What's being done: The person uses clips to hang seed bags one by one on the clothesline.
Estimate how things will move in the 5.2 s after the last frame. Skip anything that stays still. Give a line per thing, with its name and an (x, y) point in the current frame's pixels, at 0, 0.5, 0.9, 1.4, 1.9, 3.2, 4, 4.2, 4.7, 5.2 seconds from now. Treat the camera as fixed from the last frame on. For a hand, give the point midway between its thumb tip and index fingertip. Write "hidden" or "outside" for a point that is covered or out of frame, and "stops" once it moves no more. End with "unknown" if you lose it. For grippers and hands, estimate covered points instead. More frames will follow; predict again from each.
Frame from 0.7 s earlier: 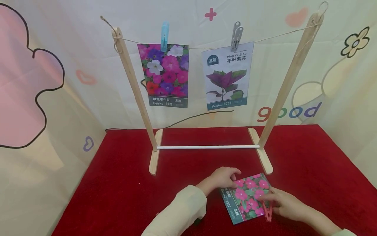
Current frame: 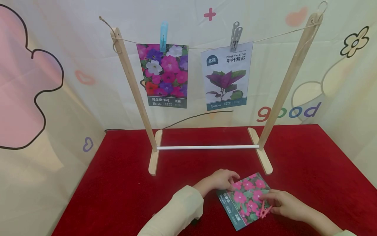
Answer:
pink periwinkle seed packet: (245, 199) (244, 199) (243, 198) (241, 196) (240, 192) (240, 170) (244, 156) (245, 153) (246, 144) (249, 136)
red plastic clothespin: (265, 210) (264, 209) (263, 206) (261, 201) (261, 194) (262, 174) (265, 156) (266, 153) (269, 142) (273, 132)
left hand: (236, 180) (233, 181) (232, 181) (229, 180) (227, 175) (223, 161) (224, 151) (225, 149) (225, 141) (227, 134)
right hand: (260, 199) (261, 198) (261, 195) (261, 192) (260, 185) (260, 169) (265, 150) (266, 146) (270, 136) (274, 127)

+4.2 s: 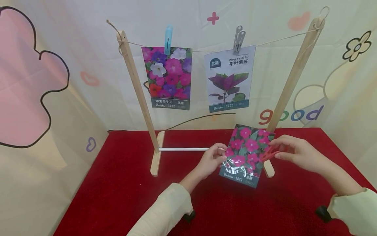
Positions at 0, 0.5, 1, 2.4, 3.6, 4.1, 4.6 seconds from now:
pink periwinkle seed packet: (247, 155) (248, 146) (251, 138) (260, 113) (267, 92) (269, 83) (271, 79)
red plastic clothespin: (268, 155) (271, 144) (275, 135) (291, 101) (304, 65) (310, 46) (310, 34)
left hand: (227, 150) (227, 143) (229, 136) (234, 118) (240, 101) (243, 95) (245, 91)
right hand: (268, 148) (272, 139) (276, 130) (291, 98) (306, 61) (312, 45) (315, 33)

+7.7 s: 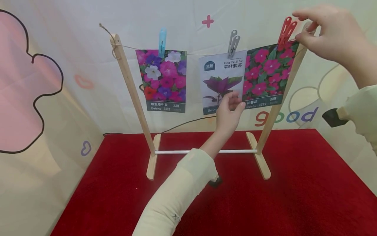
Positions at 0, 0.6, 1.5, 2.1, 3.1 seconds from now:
left hand: (240, 100) (229, 110) (211, 118) (195, 124) (175, 138)
right hand: (292, 30) (299, 35) (292, 63) (284, 89) (278, 119)

